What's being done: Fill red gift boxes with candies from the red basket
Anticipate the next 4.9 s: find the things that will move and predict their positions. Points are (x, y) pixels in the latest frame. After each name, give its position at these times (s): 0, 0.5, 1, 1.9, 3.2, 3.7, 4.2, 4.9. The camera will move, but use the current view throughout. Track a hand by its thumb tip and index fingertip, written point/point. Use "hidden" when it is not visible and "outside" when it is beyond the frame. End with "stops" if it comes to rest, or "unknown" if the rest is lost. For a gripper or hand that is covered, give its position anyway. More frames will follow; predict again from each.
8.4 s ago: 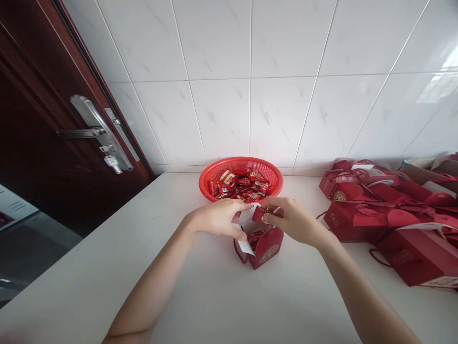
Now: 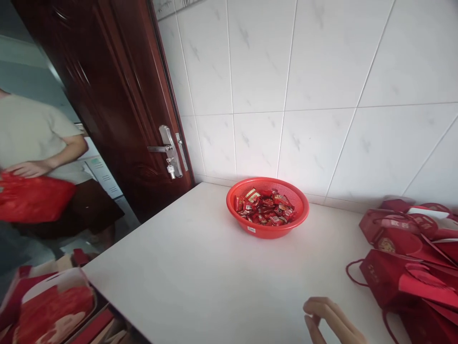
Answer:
red gift box with white interior: hidden hidden hidden (299, 277) (289, 272) (289, 272) (284, 278) (285, 290)

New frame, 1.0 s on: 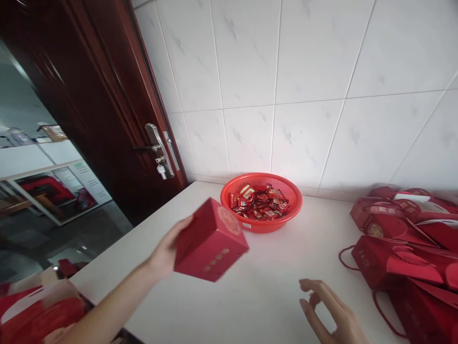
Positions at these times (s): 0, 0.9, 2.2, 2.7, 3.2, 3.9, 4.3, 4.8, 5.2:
red gift box with white interior: hidden (294, 268) (284, 264) (284, 264) (280, 270) (282, 281) (275, 267) (263, 253) (262, 260)
right hand: (304, 300)/(301, 288) (320, 283)/(310, 250) unknown

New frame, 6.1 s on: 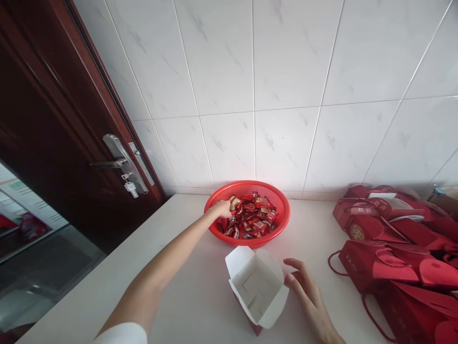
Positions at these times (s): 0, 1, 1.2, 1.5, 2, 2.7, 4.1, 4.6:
red and yellow candy packet bunch: hidden (233, 207) (237, 209) (265, 207) (275, 201) stops
left hand: (231, 222)/(232, 213) (237, 198)/(239, 196) (240, 197)/(242, 193) (269, 202)/(270, 194) (237, 235)/(235, 228) (235, 209)/(237, 202) (247, 235)/(247, 232) (239, 213)/(242, 215)
right hand: (289, 272)/(283, 264) (289, 268)/(285, 262) (293, 249)/(288, 247) (268, 209)/(265, 203) (276, 192)/(277, 194) stops

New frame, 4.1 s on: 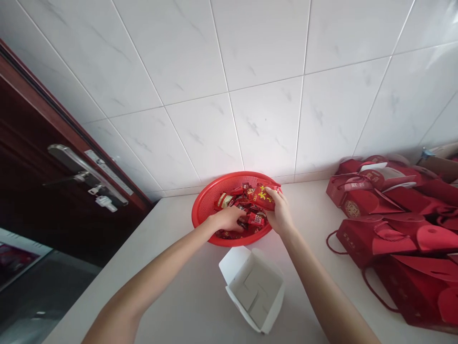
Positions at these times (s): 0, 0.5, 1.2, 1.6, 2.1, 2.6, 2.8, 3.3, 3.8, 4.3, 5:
left hand: (242, 231)/(242, 228) (230, 210)/(234, 211) (252, 227)/(249, 224) (242, 200)/(244, 203) (256, 189)/(256, 184) (250, 227)/(255, 222) (242, 233)/(248, 229) (246, 219)/(253, 215) (247, 225)/(250, 225) (234, 212)/(242, 214) (247, 220)/(252, 220)

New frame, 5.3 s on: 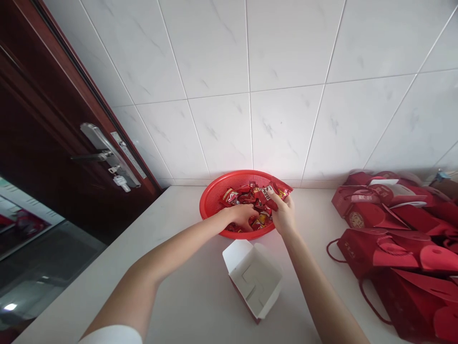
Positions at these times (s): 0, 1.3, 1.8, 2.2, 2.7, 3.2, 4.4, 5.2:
right hand: (268, 189)/(271, 186) (267, 190)/(270, 187) (267, 190)/(270, 186) (267, 189)/(270, 186) (267, 189)/(268, 184) (266, 189)/(267, 185) (282, 184)/(283, 188) (284, 184)/(284, 188)

